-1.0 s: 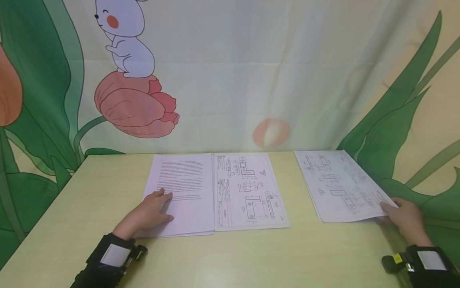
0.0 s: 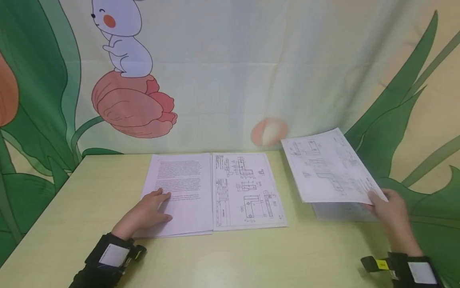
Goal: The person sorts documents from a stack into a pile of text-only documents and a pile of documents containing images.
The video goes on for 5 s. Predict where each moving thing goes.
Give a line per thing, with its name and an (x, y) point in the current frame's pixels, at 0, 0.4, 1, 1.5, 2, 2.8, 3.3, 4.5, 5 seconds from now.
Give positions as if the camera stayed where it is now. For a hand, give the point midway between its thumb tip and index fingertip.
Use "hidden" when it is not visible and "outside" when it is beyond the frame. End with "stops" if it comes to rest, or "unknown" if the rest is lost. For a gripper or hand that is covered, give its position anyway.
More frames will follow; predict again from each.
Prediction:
technical drawing sheet without a red mark: (321, 169) (302, 164) (273, 165) (253, 169) (245, 178) (245, 188) stops
left hand: (172, 204) (174, 203) (216, 190) (222, 186) (215, 190) (214, 196) (214, 202) (226, 210) (227, 211)

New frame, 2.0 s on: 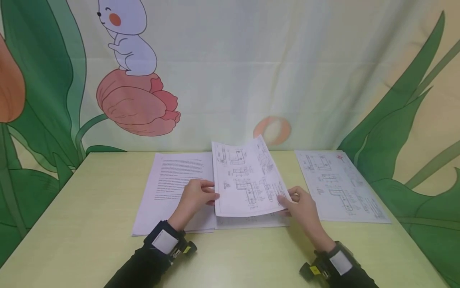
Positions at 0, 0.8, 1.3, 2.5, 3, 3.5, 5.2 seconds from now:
technical drawing sheet without a red mark: (248, 178) (247, 187) stops
left hand: (217, 189) (216, 195) (217, 201) (229, 210) stops
right hand: (279, 195) (281, 208) (283, 210) (326, 190) (371, 206) (367, 214) (376, 202)

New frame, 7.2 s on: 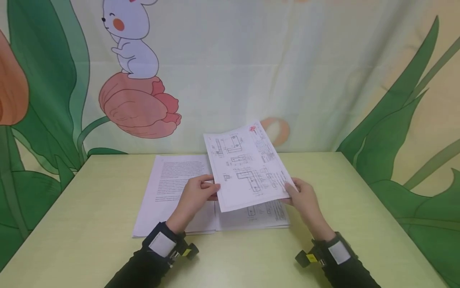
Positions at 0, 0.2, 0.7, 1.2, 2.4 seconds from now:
technical drawing sheet with a red mark: (247, 166) (235, 167) (199, 176) (183, 187) (180, 193)
left hand: (219, 180) (206, 178) (168, 186) (152, 193) (146, 202)
right hand: (284, 180) (269, 182) (229, 195) (214, 204) (213, 218)

